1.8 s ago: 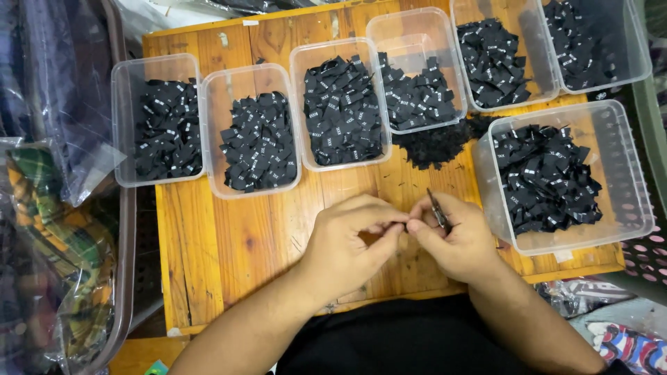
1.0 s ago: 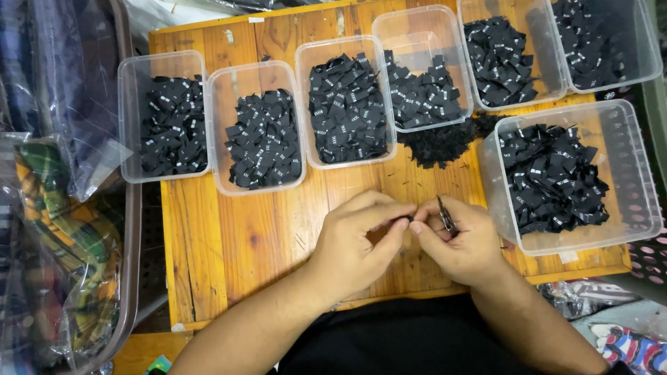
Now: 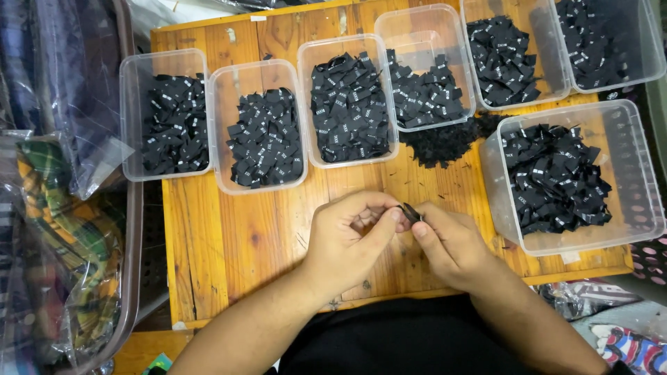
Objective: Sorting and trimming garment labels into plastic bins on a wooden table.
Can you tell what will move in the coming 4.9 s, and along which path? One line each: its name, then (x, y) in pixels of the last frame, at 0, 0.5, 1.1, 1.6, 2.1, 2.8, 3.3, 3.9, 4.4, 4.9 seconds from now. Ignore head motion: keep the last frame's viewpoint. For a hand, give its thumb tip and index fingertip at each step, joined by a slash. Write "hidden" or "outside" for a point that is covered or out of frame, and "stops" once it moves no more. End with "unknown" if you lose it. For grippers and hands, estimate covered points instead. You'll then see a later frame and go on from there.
black thread snips: (412, 214) (410, 214) (410, 215) (411, 217) (410, 219) (422, 202) (423, 201) (417, 204) (448, 210) (434, 223)
small black garment label: (401, 207) (402, 209) (403, 210) (404, 210) (404, 213) (370, 185) (290, 148) hidden hidden hidden
left hand: (399, 210)/(402, 203) (407, 209)/(407, 209) (403, 211)/(404, 213) (402, 211)/(405, 215) (402, 214)/(403, 218) (371, 193)/(378, 178) (281, 150)/(296, 134) (303, 168)/(327, 124) (408, 226)/(417, 202) (400, 227)/(403, 218)
right hand: (416, 217)/(402, 231) (415, 217)/(404, 233) (415, 219)/(407, 235) (416, 219)/(410, 239) (416, 219)/(414, 240) (429, 209)/(416, 231) (431, 208)/(416, 229) (426, 210)/(410, 223) (447, 227)/(437, 191) (421, 231)/(426, 202)

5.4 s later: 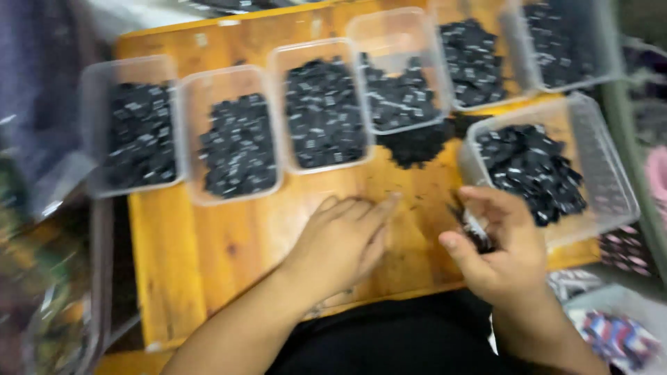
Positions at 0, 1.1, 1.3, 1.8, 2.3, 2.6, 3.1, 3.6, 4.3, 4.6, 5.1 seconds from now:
black thread snips: (472, 226) (510, 172) (490, 170) (487, 175) (526, 170) (550, 176) (430, 235) (431, 218) (438, 209) (437, 211) (417, 213)
small black garment label: hidden hidden hidden hidden hidden (507, 162) (387, 222) (385, 216) (387, 217) (387, 220) (379, 213)
left hand: (384, 232)/(399, 199) (392, 235)/(404, 204) (390, 236)/(403, 203) (390, 237)/(405, 210) (392, 239)/(408, 213) (402, 241)/(413, 218) (379, 227)/(382, 208) (386, 227)/(376, 212) (380, 217)/(384, 200) (381, 220)/(389, 207) (379, 220)/(374, 198)
right hand: (446, 236)/(472, 194) (500, 183)/(489, 160) (499, 178)/(471, 152) (502, 182)/(466, 158) (498, 175)/(497, 165) (509, 174)/(508, 159) (390, 228)/(387, 202) (393, 217)/(391, 208) (400, 208)/(401, 208) (398, 207)/(399, 205) (426, 206)/(394, 205)

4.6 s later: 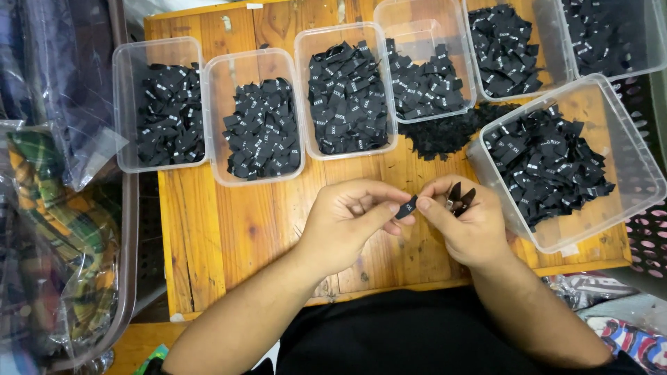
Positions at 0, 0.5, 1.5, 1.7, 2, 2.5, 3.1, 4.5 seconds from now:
black thread snips: (459, 200) (438, 202) (412, 204) (409, 205) (408, 207) (409, 207) (413, 206) (443, 209)
small black garment label: (406, 207) (400, 199) (395, 195) (395, 197) (398, 201) (399, 201) (400, 201) (392, 214)
left hand: (401, 207)/(410, 193) (399, 206)/(395, 184) (393, 199)/(396, 190) (393, 202)/(395, 195) (394, 207)/(397, 199) (394, 207)/(395, 197) (395, 205)/(398, 197) (407, 211)/(412, 205)
right hand: (418, 195)/(419, 193) (449, 195)/(413, 193) (418, 207)/(405, 220) (415, 208)/(405, 221) (412, 207)/(405, 223) (412, 208)/(406, 225) (419, 207)/(408, 224) (417, 217)/(418, 215)

